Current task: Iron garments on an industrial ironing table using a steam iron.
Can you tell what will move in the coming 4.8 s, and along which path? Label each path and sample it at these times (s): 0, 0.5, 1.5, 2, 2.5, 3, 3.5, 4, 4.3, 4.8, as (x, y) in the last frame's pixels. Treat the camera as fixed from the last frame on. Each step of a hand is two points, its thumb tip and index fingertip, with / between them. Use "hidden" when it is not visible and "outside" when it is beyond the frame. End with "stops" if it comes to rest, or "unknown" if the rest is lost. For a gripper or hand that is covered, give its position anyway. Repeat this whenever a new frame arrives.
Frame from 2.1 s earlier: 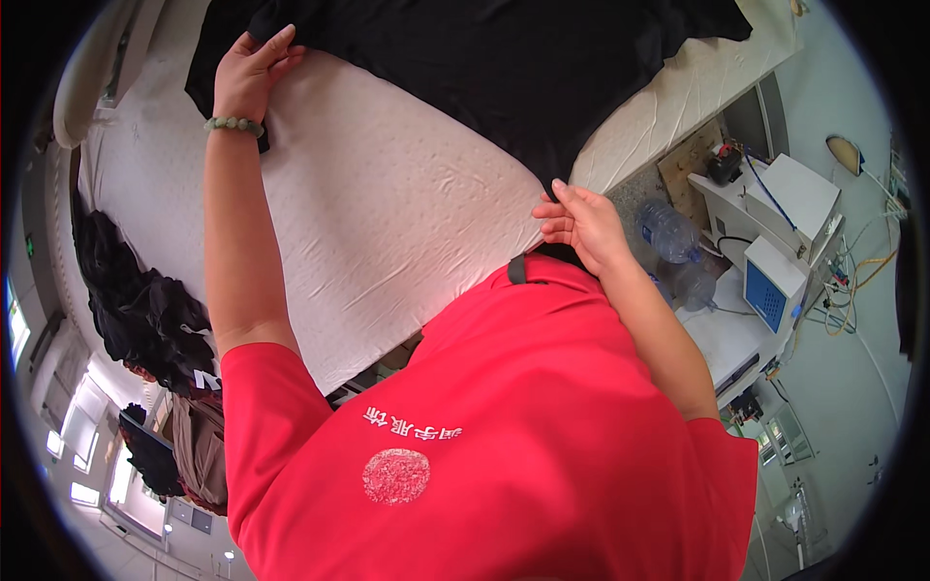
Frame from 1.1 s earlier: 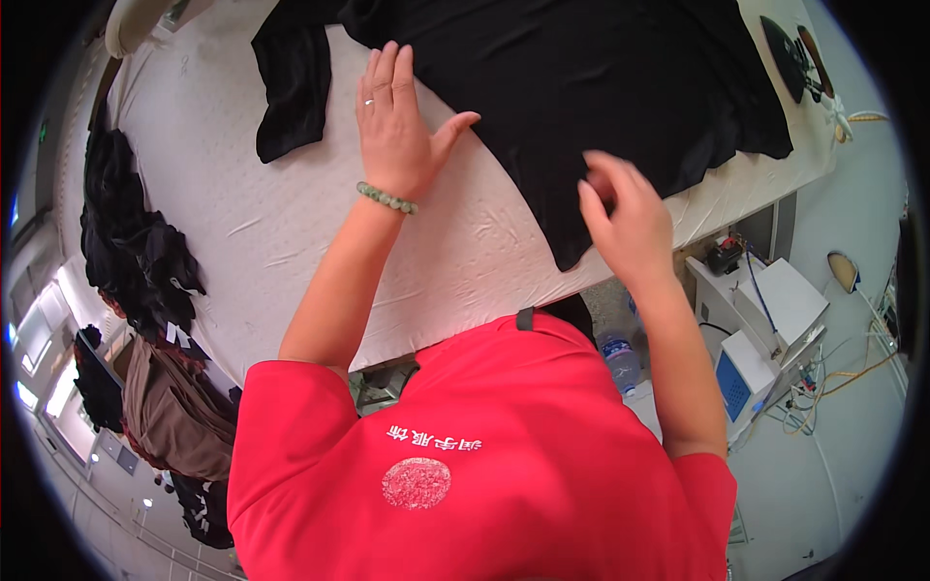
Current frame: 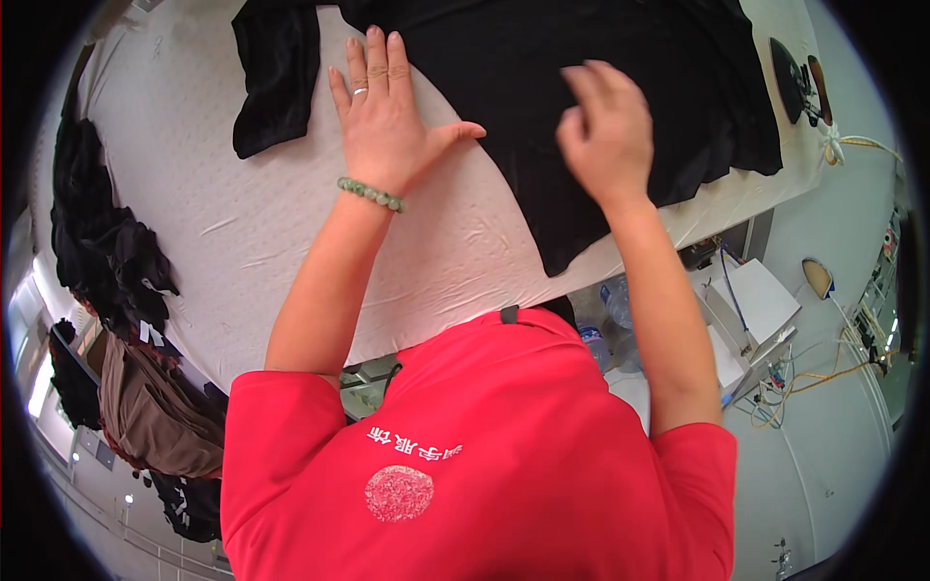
black long-sleeved blouse: (596, 51) (635, 103) (634, 99) (616, 119) (620, 84) (625, 65) (618, 56) stops
steam iron with wooden handle: (796, 83) (796, 83) (796, 83) (796, 83) (796, 83) (796, 83) (796, 83) (784, 84) (802, 105) (546, 200)
left hand: (479, 130)/(395, 34) (479, 139)/(440, 54) (545, 272)/(525, 267) (552, 262)/(537, 272) (548, 270)/(526, 265) (533, 256)/(505, 170) (529, 259)/(496, 170) (524, 258)/(499, 177) (533, 266)/(533, 228) (520, 289)/(532, 275)
right hand: (575, 115)/(576, 84) (497, 135)/(479, 96) (564, 223)/(537, 214) (530, 181)/(505, 147) (531, 203)/(509, 154) (565, 152)/(566, 100) (739, 97)/(754, 68) (791, 71)/(801, 69) (811, 86)/(814, 112) (560, 199)/(577, 175)

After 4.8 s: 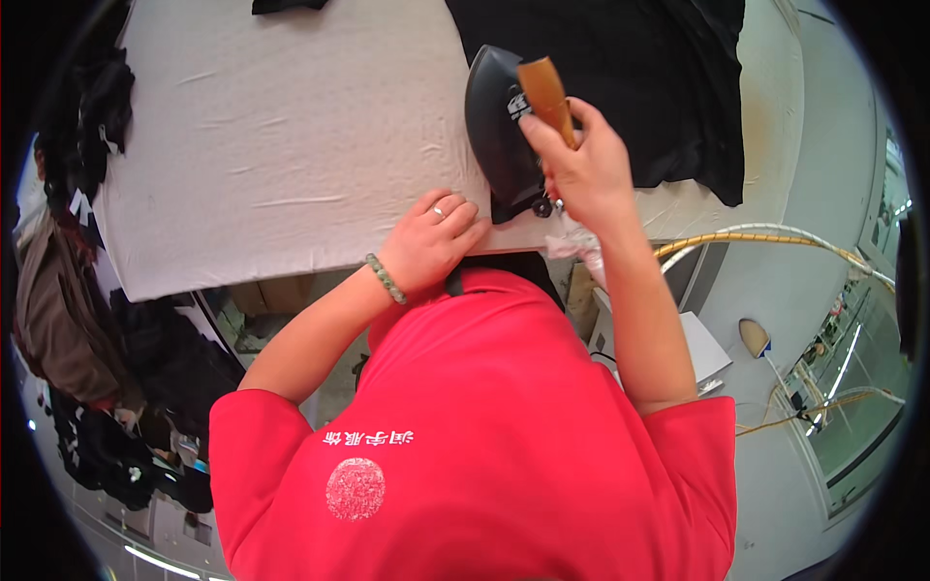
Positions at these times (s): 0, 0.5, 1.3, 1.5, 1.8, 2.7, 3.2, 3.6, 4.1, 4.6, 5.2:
black long-sleeved blouse: (610, 44) (588, 27) outside outside outside outside outside outside (574, 32) (601, 46) (629, 43)
steam iron with wooden handle: (516, 123) (509, 149) (466, 23) (555, 123) (519, 155) (503, 136) (513, 131) (465, 8) (570, 231) (634, 132) (638, 164)
left hand: (461, 228)/(478, 213) outside outside (446, 9)/outside (473, 57)/(500, 30) (484, 21)/outside outside outside outside (499, 181)/(484, 165) (442, 241)/(441, 234)
right hand: (531, 123)/(549, 119) (506, 168)/(546, 150) (475, 43)/(525, 26) (555, 151)/(593, 120) (526, 190)/(563, 152) (503, 168)/(543, 142) (508, 156)/(549, 129) (468, 25)/(513, 16) (582, 246)/(607, 208) (644, 155)/(664, 129) (646, 150)/(643, 119)

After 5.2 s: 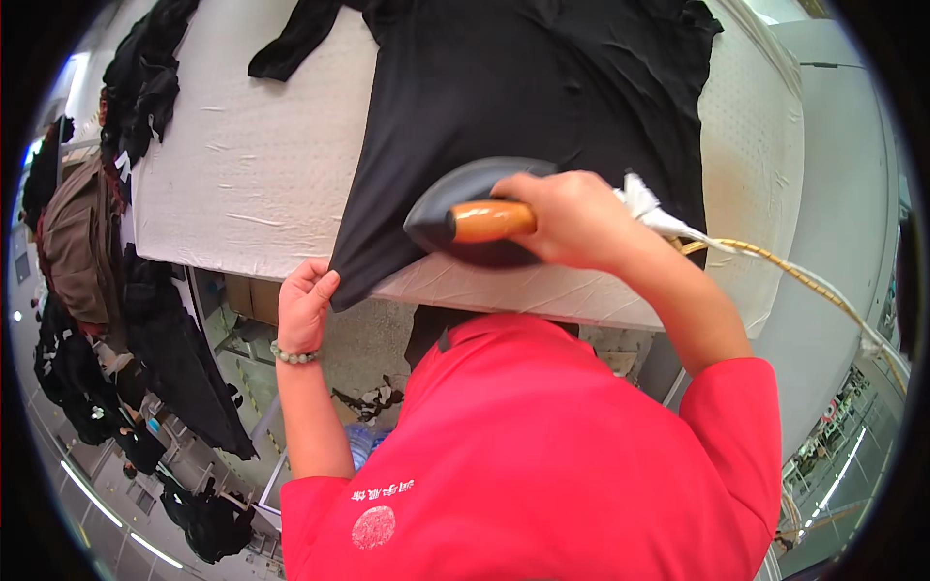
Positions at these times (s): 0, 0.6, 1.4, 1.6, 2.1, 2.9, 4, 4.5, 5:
black long-sleeved blouse: (538, 102) (541, 99) (518, 128) (521, 142) (529, 134) (529, 78) (486, 175) (487, 168) (485, 191)
steam iron with wooden handle: (482, 215) (735, 204) outside (720, 111) (754, 188) (754, 188) (754, 188) (747, 177) (679, 175)
left hand: (332, 272)/(334, 267) (383, 199)/(369, 204) (299, 317)/(308, 326) (309, 261)/(300, 250) (422, 24)/outside unknown
right hand: (523, 207)/(522, 174) (741, 200)/(751, 194) (595, 2)/(614, 2) (731, 117)/(736, 116) (701, 68)/(705, 38) unknown

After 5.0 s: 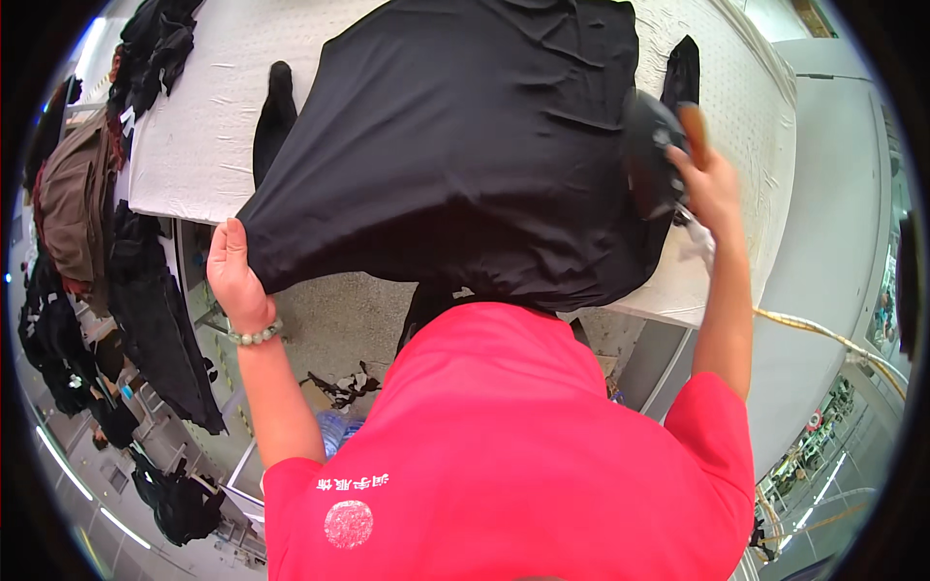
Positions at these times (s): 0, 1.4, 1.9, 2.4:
black long-sleeved blouse: (472, 160) (483, 152) (407, 137) (178, 372)
steam iron with wooden handle: (663, 154) (732, 231) (732, 231) hidden
left hand: (230, 218)/(250, 220) (324, 240)/(353, 216) (294, 257)/(318, 245) (221, 475)/(211, 464)
right hand: (666, 149)/(673, 156) (636, 257)/(646, 260) (432, 165)/(413, 162) (87, 313)/(91, 322)

